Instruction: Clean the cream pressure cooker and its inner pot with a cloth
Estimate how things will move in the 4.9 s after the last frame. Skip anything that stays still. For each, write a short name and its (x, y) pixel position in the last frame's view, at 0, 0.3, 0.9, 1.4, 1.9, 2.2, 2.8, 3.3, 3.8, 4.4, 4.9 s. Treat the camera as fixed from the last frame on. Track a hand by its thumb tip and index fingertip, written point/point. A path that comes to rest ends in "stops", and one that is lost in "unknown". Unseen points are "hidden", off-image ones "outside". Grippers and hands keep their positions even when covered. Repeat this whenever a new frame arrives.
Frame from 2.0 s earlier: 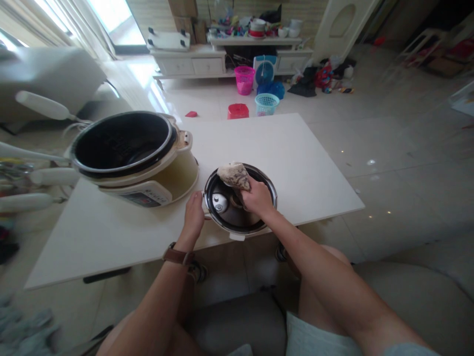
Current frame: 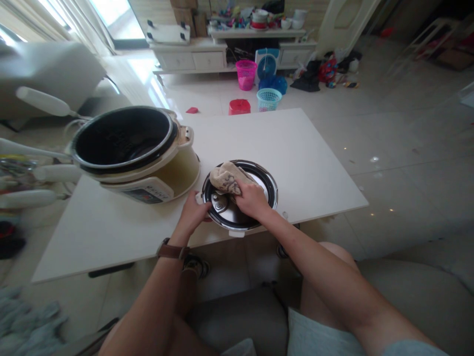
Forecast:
beige patterned cloth: (227, 180) (227, 180) (227, 180) (228, 180) (236, 174) (237, 174) (236, 175) (235, 175) (236, 175) (240, 181) (233, 178)
left hand: (213, 204)/(206, 193) (212, 205)/(206, 194) (211, 203)/(206, 193) (210, 200)/(206, 192) (210, 199)/(210, 185) (213, 201)/(211, 185) (210, 199)/(211, 184) (212, 200)/(211, 184) (212, 200)/(211, 185) (214, 201)/(214, 181) (223, 202)/(216, 178)
right hand: (237, 192)/(231, 185) (237, 193)/(232, 185) (237, 194)/(231, 183) (238, 193)/(232, 184) (244, 189)/(240, 182) (245, 189)/(240, 183) (244, 190)/(240, 183) (244, 190)/(239, 184) (244, 191)/(239, 184) (242, 183)/(248, 162) (235, 192)/(226, 194)

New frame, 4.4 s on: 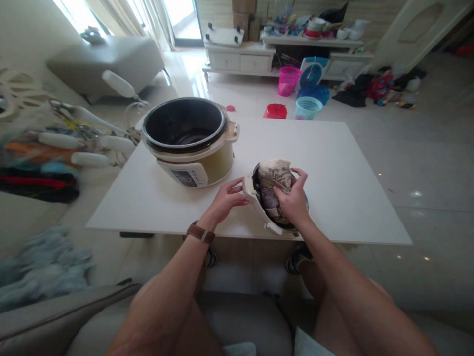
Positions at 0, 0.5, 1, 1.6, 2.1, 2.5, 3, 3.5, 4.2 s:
beige patterned cloth: (274, 184) (268, 179) (268, 179) (268, 177) (267, 178) (265, 180) (267, 184) (271, 206) (266, 197)
left hand: (248, 197)/(248, 179) (256, 201)/(251, 176) (256, 200)/(252, 175) (256, 200)/(253, 175) (255, 200)/(252, 176) (253, 189)/(246, 181) (245, 186)/(238, 184) (241, 185)/(236, 181) (245, 185)/(242, 183)
right hand: (276, 186)/(286, 167) (268, 194)/(257, 194) (265, 195)/(256, 194) (265, 196)/(256, 191) (265, 196)/(254, 191) (268, 193)/(263, 173) (267, 202)/(261, 187) (282, 212)/(271, 210) (266, 202)/(261, 203)

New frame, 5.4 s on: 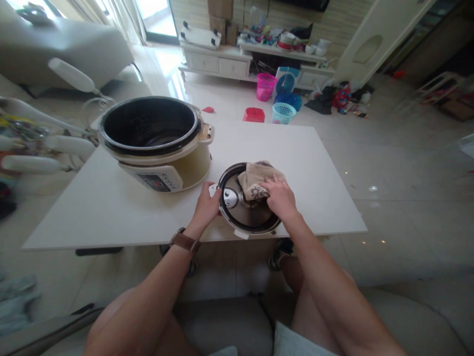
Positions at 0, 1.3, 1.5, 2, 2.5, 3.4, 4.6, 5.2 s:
beige patterned cloth: (258, 181) (238, 183) (239, 183) (239, 183) (240, 182) (260, 184) (240, 191) (240, 190)
right hand: (270, 194)/(257, 184) (242, 202)/(238, 191) (242, 202)/(238, 191) (241, 203)/(238, 192) (245, 201)/(240, 189) (266, 192)/(264, 194) (246, 208)/(244, 206) (247, 206)/(242, 202)

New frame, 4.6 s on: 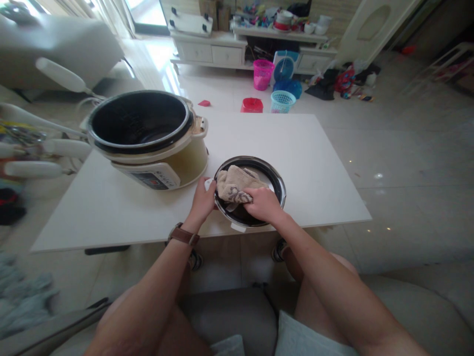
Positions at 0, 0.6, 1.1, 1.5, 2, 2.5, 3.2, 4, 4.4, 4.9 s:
beige patterned cloth: (238, 185) (238, 184) (235, 200) (248, 178) (241, 176) (252, 176) (265, 175) (232, 188) (261, 178) (256, 210)
left hand: (216, 180)/(215, 181) (219, 183)/(215, 181) (217, 183)/(215, 182) (219, 183)/(217, 181) (220, 183)/(217, 182) (221, 183)/(218, 180) (220, 182)/(218, 180) (208, 173)/(217, 180) (213, 174)/(217, 182) (214, 178)/(217, 180)
right hand: (245, 201)/(243, 200) (246, 200)/(241, 196) (247, 211)/(244, 212) (257, 194)/(246, 186) (253, 188)/(247, 187) (262, 186)/(250, 176) (269, 179)/(268, 179) (242, 205)/(238, 204) (266, 185)/(264, 183) (278, 208)/(273, 211)

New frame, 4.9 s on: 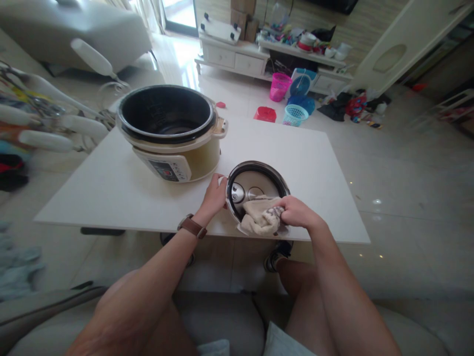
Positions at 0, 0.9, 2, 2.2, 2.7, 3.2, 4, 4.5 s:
beige patterned cloth: (261, 216) (257, 186) stops
left hand: (226, 178)/(227, 180) (226, 178)/(228, 180) (228, 179)/(228, 179) (229, 180)/(228, 180) (229, 180)/(228, 180) (230, 184)/(228, 180) (232, 187)/(228, 180) (232, 191)/(227, 180)
right hand: (283, 217)/(278, 220) (264, 207)/(254, 190) stops

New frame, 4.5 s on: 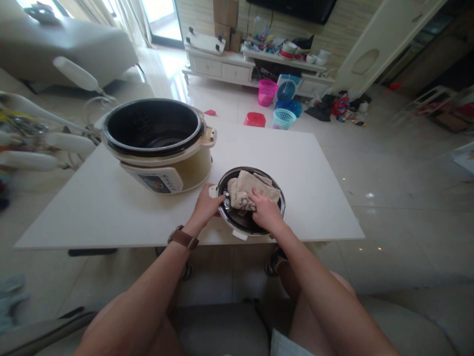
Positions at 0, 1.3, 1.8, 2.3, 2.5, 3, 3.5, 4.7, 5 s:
round pressure cooker lid: (251, 203) (248, 204) (252, 205) (252, 205) (251, 205) (253, 204) (257, 202) (253, 195) (256, 194)
beige patterned cloth: (250, 191) (256, 179) (230, 179) (255, 197) (253, 201) (254, 189) (256, 188) (319, 180) (321, 178)
left hand: (225, 198)/(219, 188) (222, 201)/(218, 189) (225, 201)/(222, 187) (222, 199)/(220, 189) (222, 198)/(219, 190) (220, 192)/(223, 181) (229, 210)/(243, 203) (247, 219)/(234, 218) (249, 218)/(245, 217)
right hand: (257, 211)/(245, 193) (267, 190)/(262, 180) (241, 197)/(230, 179) (266, 210)/(260, 209) (268, 210)/(261, 207) (265, 205)/(255, 196) (266, 204)/(256, 194) (317, 182)/(318, 177) (319, 180)/(321, 175)

